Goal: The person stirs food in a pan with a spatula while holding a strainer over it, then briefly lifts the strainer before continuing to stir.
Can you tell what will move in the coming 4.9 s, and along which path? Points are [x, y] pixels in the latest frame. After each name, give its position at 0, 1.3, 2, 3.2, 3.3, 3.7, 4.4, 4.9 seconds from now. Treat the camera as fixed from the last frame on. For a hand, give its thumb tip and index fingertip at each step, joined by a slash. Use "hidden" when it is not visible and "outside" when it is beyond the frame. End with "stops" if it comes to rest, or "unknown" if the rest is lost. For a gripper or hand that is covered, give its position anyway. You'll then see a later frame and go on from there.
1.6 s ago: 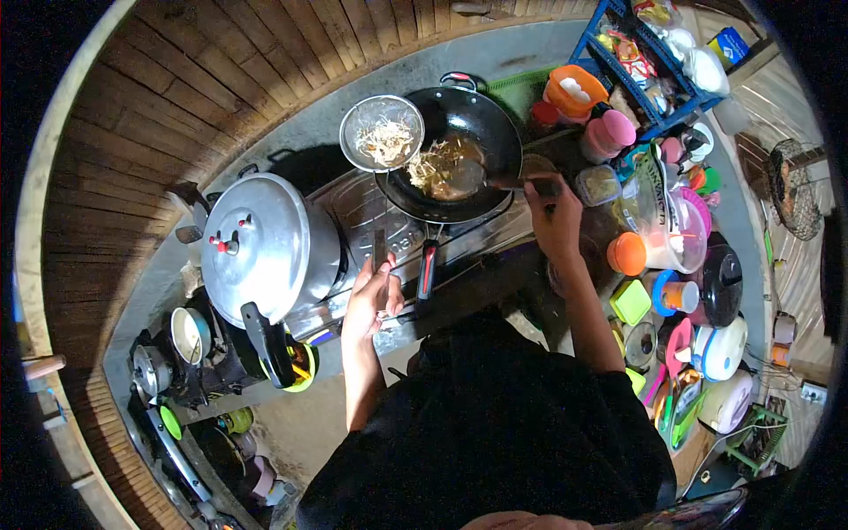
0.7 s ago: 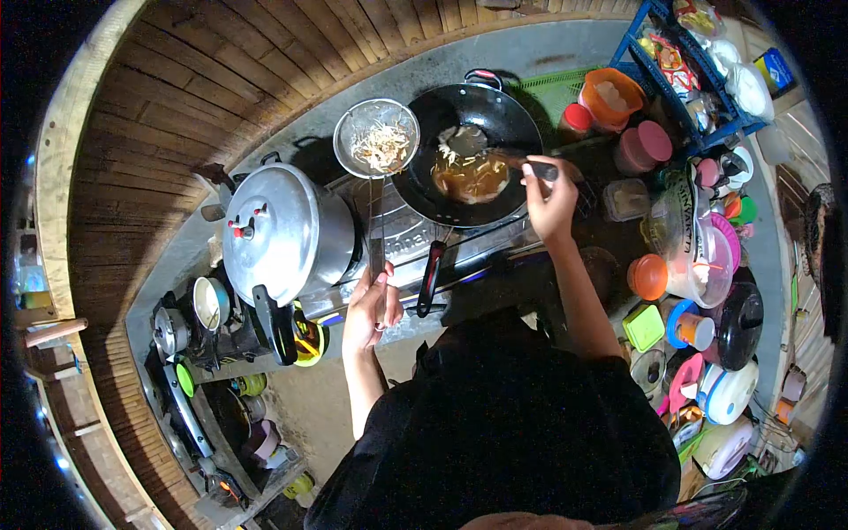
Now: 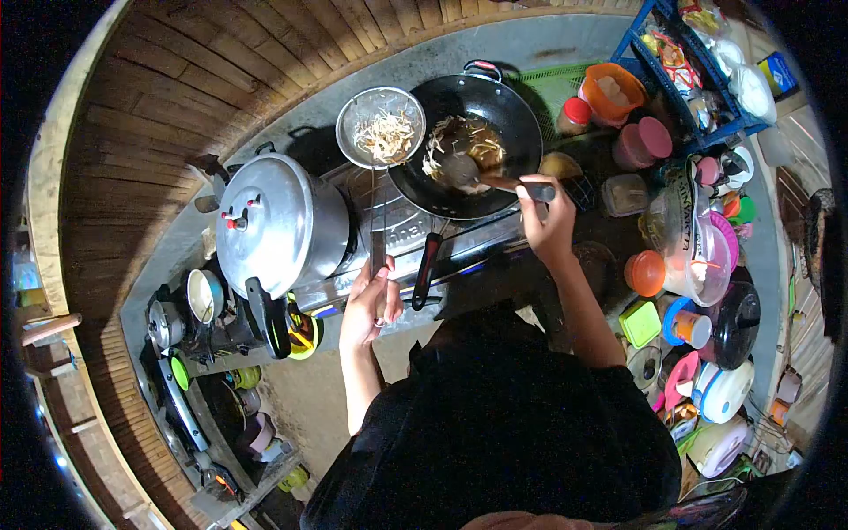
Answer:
round metal mesh strainer with long handle: [380, 138] [383, 148] [384, 134] [356, 144] [358, 146] [353, 164] [361, 172] [365, 181]
spatula with wooden handle: [497, 183] [523, 207] [498, 200] [473, 159] [463, 163] [503, 204] [490, 215] [507, 206]
left hand: [382, 263]/[392, 263] [372, 260]/[382, 261] [372, 242]/[385, 243] [356, 257]/[368, 256] [359, 259]/[370, 257] [355, 275]/[366, 274] [366, 286]/[376, 284] [375, 309]/[385, 304]
right hand: [521, 187]/[528, 178] [552, 236]/[561, 227] [519, 224]/[525, 209] [497, 162]/[508, 158] [486, 165]/[495, 160] [536, 213]/[545, 210] [513, 225]/[520, 219] [530, 215]/[537, 207]

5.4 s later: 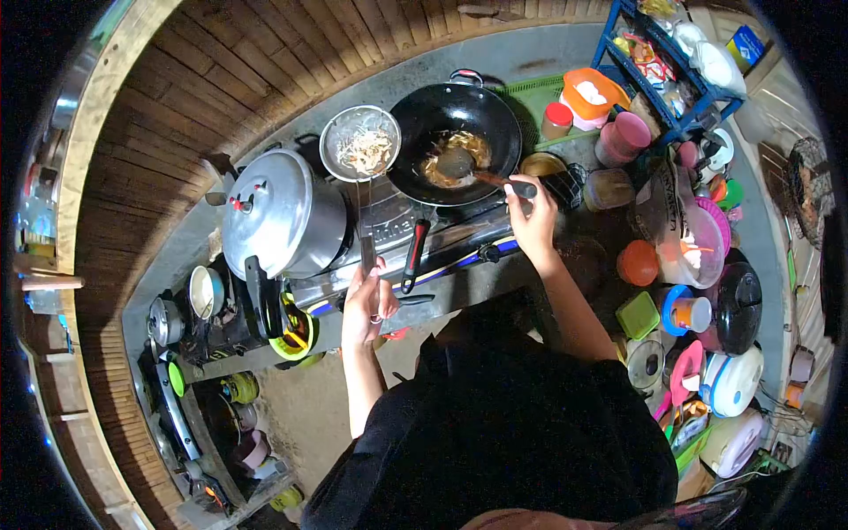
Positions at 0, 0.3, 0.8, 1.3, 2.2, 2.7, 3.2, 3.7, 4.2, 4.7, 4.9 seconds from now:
round metal mesh strainer with long handle: [360, 154] [376, 145] [379, 146] [343, 152] [344, 152] [340, 146] [360, 145] [393, 148] stops
spatula with wooden handle: [488, 178] [501, 171] [508, 163] [476, 173] [437, 147] [474, 186] [485, 167] [497, 162] [512, 162] [512, 162] [500, 172]
left hand: [373, 264]/[383, 261] [383, 257]/[392, 252] [378, 257]/[389, 255] [344, 257]/[356, 255] [342, 246]/[354, 246] [341, 246]/[353, 247] [367, 255]/[377, 254] [399, 258]/[409, 254] stops
right hand: [509, 186]/[515, 177] [517, 180]/[524, 171] [531, 164]/[537, 162] [505, 175]/[514, 172] [455, 145]/[465, 141] [499, 196]/[507, 188] [508, 181]/[513, 166] [517, 172]/[522, 159] [533, 166]/[539, 156] [533, 163]/[538, 157] [521, 169]/[527, 162]

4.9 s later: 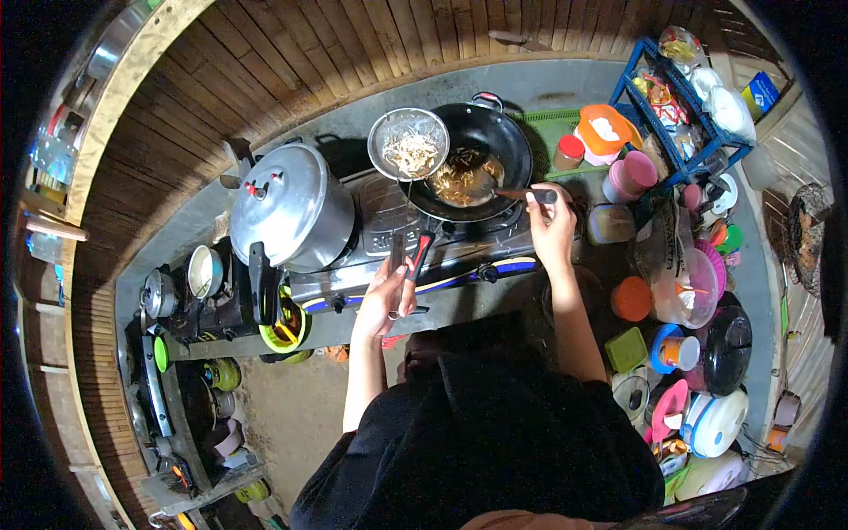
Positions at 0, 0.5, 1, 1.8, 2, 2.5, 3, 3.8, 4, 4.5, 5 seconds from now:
round metal mesh strainer with long handle: [408, 154] [402, 159] [407, 156] [403, 152] [404, 153] [408, 148] [403, 147] [390, 141] [387, 140] [404, 138] [405, 145]
spatula with wooden handle: [510, 193] [506, 195] [519, 181] [486, 180] [505, 166] [489, 170] [488, 188] [470, 175] [494, 164] [478, 169] [500, 186]
left hand: [402, 263]/[412, 260] [395, 264]/[405, 260] [398, 262]/[409, 262] [396, 261]/[407, 259] [395, 259]/[406, 259] [398, 255]/[408, 255] [394, 255]/[403, 254] [368, 247]/[379, 250] [367, 243]/[378, 248] [388, 240]/[399, 242] [396, 247]/[407, 247]
right hand: [530, 193]/[536, 187] [529, 199]/[532, 191] [541, 173]/[546, 165] [508, 180]/[513, 172] [526, 170]/[531, 165] [506, 179]/[510, 169] [509, 188]/[515, 182] [490, 181]/[498, 177] [509, 171]/[515, 162] [499, 177]/[502, 167] [524, 187]/[527, 181]

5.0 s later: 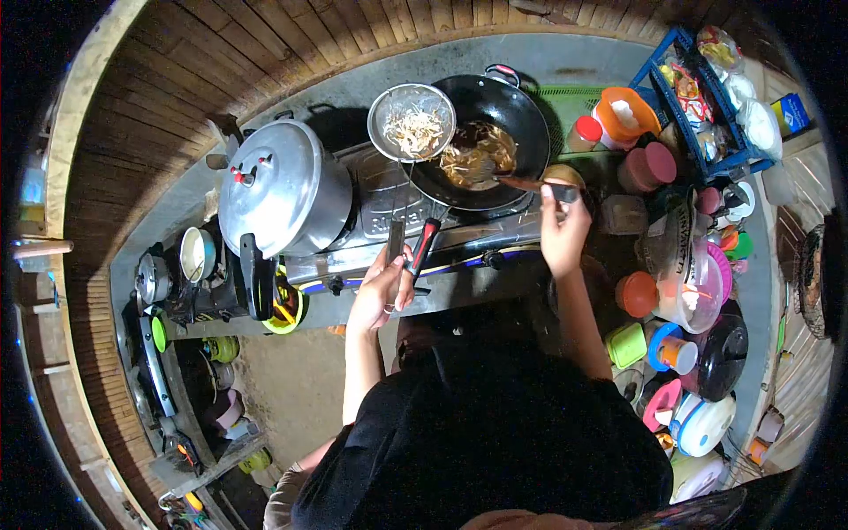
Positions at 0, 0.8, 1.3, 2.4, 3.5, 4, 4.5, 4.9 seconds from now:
round metal mesh strainer with long handle: [411, 132] [412, 141] [408, 145] [400, 149] [400, 142] [396, 138] [400, 134] [390, 141]
spatula with wooden handle: [518, 183] [494, 181] [530, 198] [520, 153] [531, 173] [522, 159] [511, 155] [527, 200]
left hand: [400, 252]/[412, 251] [400, 263]/[411, 261] [396, 268]/[407, 267] [391, 272]/[404, 272] [393, 266]/[404, 264] [389, 263]/[401, 261] [394, 261]/[405, 258] [390, 267]/[401, 264]
right hand: [545, 188]/[549, 180] [516, 192]/[523, 182] [551, 203]/[558, 196] [543, 158]/[549, 152] [552, 178]/[560, 170] [546, 165]/[549, 158] [528, 165]/[534, 156] [551, 199]/[556, 195]

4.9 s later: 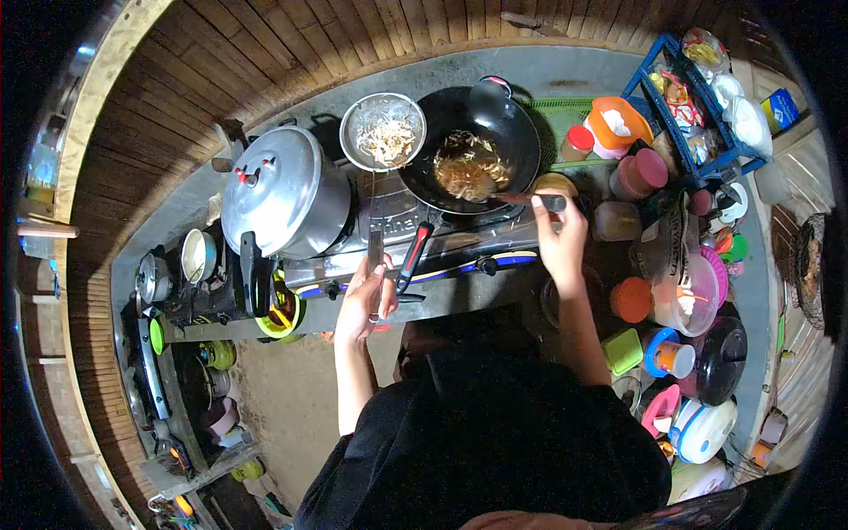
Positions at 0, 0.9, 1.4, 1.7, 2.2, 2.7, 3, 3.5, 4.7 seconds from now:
round metal mesh strainer with long handle: [383, 142] [388, 143] [384, 150] [388, 147] [392, 145] [389, 143] [398, 139] [389, 135] [402, 151]
spatula with wooden handle: [513, 197] [482, 177] [497, 190] [494, 159] [489, 185] [521, 189] [488, 175] [516, 190] [513, 175]
right hand: [536, 195]/[541, 192] [505, 179]/[510, 173] [519, 184]/[525, 181] [514, 164]/[521, 159] [511, 189]/[517, 181] [543, 188]/[550, 185] [509, 183]/[514, 175] [547, 191]/[550, 189] [527, 187]/[536, 177]

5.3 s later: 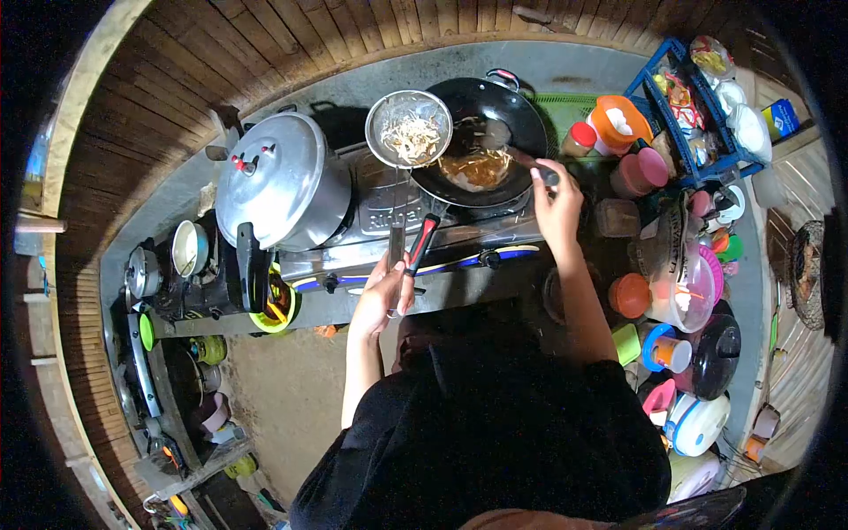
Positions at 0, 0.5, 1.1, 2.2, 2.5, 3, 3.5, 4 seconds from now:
round metal mesh strainer with long handle: [408, 139] [427, 133] [423, 131] [447, 120] [441, 116] [420, 116] [402, 147] [423, 169]
spatula with wooden handle: [521, 156] [502, 167] [525, 180] [511, 184] [506, 181] [484, 186] [471, 214] [509, 252]
left hand: [402, 256]/[410, 257] [412, 250]/[420, 252] [417, 248]/[422, 250] [430, 227]/[437, 230] [412, 224]/[420, 230] [389, 228]/[398, 230] [363, 245]/[373, 250] [374, 266]/[385, 268]
right hand: [537, 170]/[542, 159] [521, 185]/[527, 173] [539, 218]/[544, 198] [525, 250]/[513, 224] [509, 249]/[505, 223] [486, 269]/[476, 234] [464, 259]/[475, 242] [547, 294]/[546, 294]

